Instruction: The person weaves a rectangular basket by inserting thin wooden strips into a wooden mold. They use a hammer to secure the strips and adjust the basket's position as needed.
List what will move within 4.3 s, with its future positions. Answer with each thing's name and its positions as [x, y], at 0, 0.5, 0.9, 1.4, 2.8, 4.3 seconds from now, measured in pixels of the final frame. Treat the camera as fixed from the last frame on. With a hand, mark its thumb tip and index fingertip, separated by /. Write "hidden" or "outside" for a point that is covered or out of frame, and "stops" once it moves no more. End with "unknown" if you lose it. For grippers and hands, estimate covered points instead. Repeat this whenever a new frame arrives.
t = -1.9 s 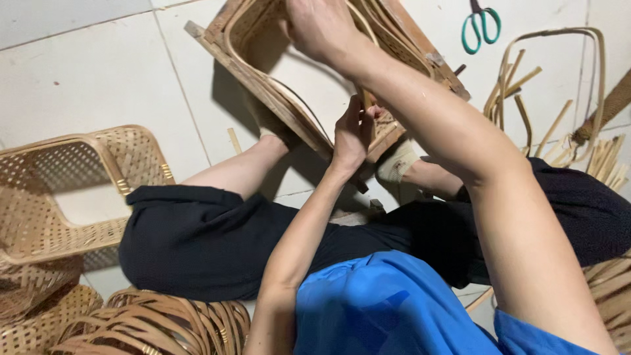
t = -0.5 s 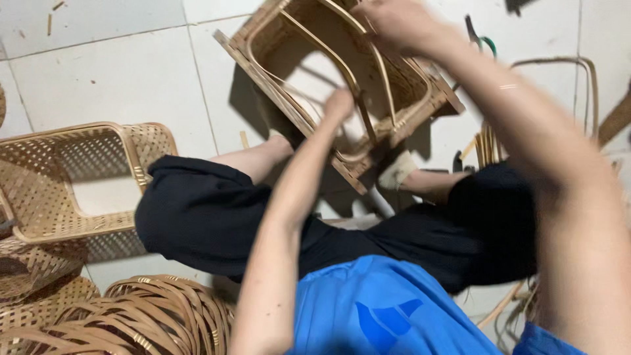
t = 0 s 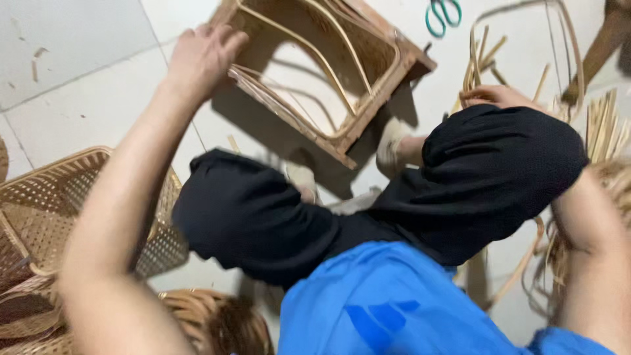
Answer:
wooden mold with woven basket: [315, 64] [301, 84] [291, 41] [309, 52] [304, 73] [316, 66]
hammer with wooden handle: hidden [426, 162] [426, 162] [414, 205] [448, 90] outside
left hand: [221, 57]/[242, 34] [274, 142]/[284, 109] [296, 125]/[285, 92] [322, 133]/[306, 100] [330, 138]/[325, 105] outside
right hand: [474, 109]/[475, 101] [370, 148]/[377, 145] [392, 90]/[390, 82] [405, 190]/[415, 186] [400, 90]/[367, 86] [326, 1]/outside

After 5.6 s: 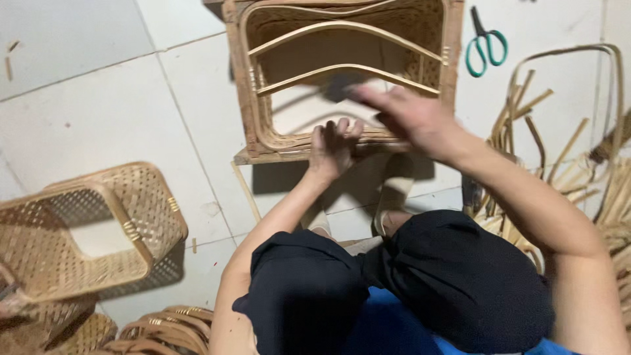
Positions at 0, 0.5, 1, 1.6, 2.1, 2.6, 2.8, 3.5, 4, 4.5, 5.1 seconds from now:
hammer with wooden handle: [389, 110] [508, 168] [497, 167] [447, 185] stops
short bent bamboo strip: hidden hidden hidden hidden [521, 112] [464, 100] [429, 93] [416, 91] stops
left hand: [368, 152]/[356, 123] [363, 156]/[355, 119] [365, 157]/[356, 119] [371, 158]/[365, 123] [373, 154]/[367, 123] [376, 153]/[365, 129] [375, 152]/[365, 130] [365, 28]/[362, 9] [316, 31]/[311, 29] [310, 33]/[312, 34] [363, 3]/outside
right hand: [384, 120]/[356, 92] [465, 137]/[432, 114] [482, 173]/[481, 171] [434, 192]/[447, 184] [536, 90]/[548, 92] unknown

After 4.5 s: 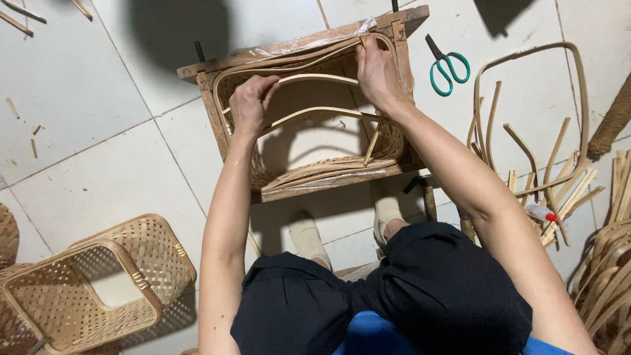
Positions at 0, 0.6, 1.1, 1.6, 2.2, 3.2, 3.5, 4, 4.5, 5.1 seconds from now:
wooden mold with woven basket: [308, 108] [308, 108] [308, 108] [308, 108] [314, 124] [312, 120] [314, 116] [322, 119] stops
long bowed bamboo strip: [315, 109] [315, 109] [315, 109] [315, 109] [305, 121] [476, 126] [464, 120] stops
short bent bamboo strip: [381, 116] [381, 119] [380, 119] [379, 121] [385, 104] stops
left hand: [276, 82]/[278, 82] [320, 49]/[326, 45] [318, 47]/[323, 49] [321, 47]/[322, 45] [331, 201]/[319, 170] [338, 193]/[318, 165] [336, 195]/[318, 167] [333, 196]/[320, 186] [335, 195]/[322, 176] [334, 197]/[322, 172]
right hand: [361, 47]/[363, 44] [360, 52]/[363, 48] [357, 56]/[360, 60] [362, 56]/[362, 73] [314, 91]/[317, 89] [441, 31]/[446, 34] [390, 72]/[388, 56] [232, 151]/[250, 152] stops

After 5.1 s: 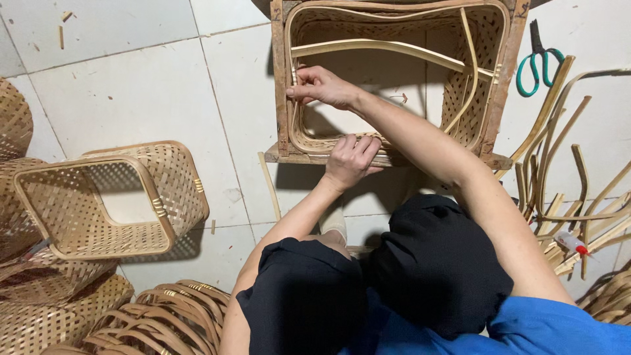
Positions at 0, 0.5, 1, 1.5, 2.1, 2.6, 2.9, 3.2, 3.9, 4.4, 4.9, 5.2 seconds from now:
wooden mold with woven basket: [394, 79] [395, 80] [394, 82] [364, 79] [365, 68] [369, 77] [368, 84] [371, 85] [372, 84] [375, 79] stops
short bent bamboo strip: hidden hidden hidden hidden [615, 117] [592, 113] [557, 114] [433, 102] [427, 100] [429, 95] [427, 93] [423, 93]
left hand: [378, 168]/[375, 139] [378, 167]/[374, 141] [388, 169]/[381, 139] [385, 166]/[376, 140] [382, 167]/[373, 138] [381, 169]/[376, 141] [381, 169]/[374, 143] [382, 170]/[375, 146] [381, 171]/[373, 147] [386, 14]/[395, 1] [391, 11]/[389, 8] [389, 15]/[392, 2]
right hand: [290, 91]/[299, 94] [291, 94]/[299, 94] [371, 89]/[365, 93] [584, 97]/[591, 95] [601, 110]/[611, 106] [597, 102]/[592, 102] [573, 62]/[566, 64] [444, 9]/[435, 25] [436, 18]/[424, 24] [432, 24]/[432, 17] [417, 29]/[420, 29] [414, 32]/[421, 14]

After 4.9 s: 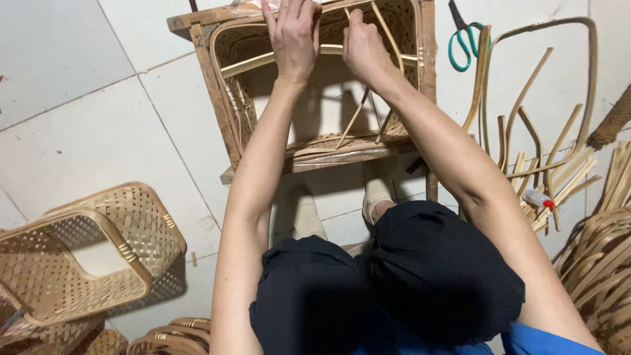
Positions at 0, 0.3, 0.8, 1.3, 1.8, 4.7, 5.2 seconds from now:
wooden mold with woven basket: [315, 84] [315, 84] [315, 84] [317, 88] [340, 87] [326, 96] [326, 96]
short bent bamboo strip: hidden hidden [553, 111] [546, 111] [411, 155] [340, 97] [346, 94]
left hand: [314, 13]/[311, 10] [313, 18]/[312, 5] [324, 162]/[317, 145] [328, 176]/[308, 153] [329, 178]/[315, 150] unknown
right hand: [346, 25]/[350, 23] [343, 29]/[347, 9] [549, 78]/[547, 75] [574, 49]/[566, 51] [337, 160]/[328, 145] [317, 38]/[311, 31] [320, 32]/[319, 28]

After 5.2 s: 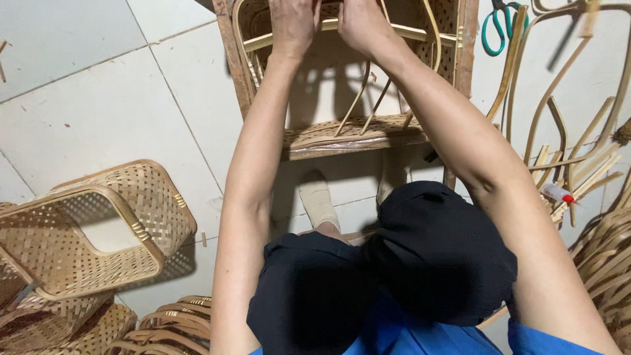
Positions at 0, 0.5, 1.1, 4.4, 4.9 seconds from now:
short bent bamboo strip: [368, 67] [349, 101] stops
right hand: [342, 1]/outside [341, 6]/[337, 9] [323, 5]/[320, 0] outside/[307, 1] [330, 19]/[332, 14]

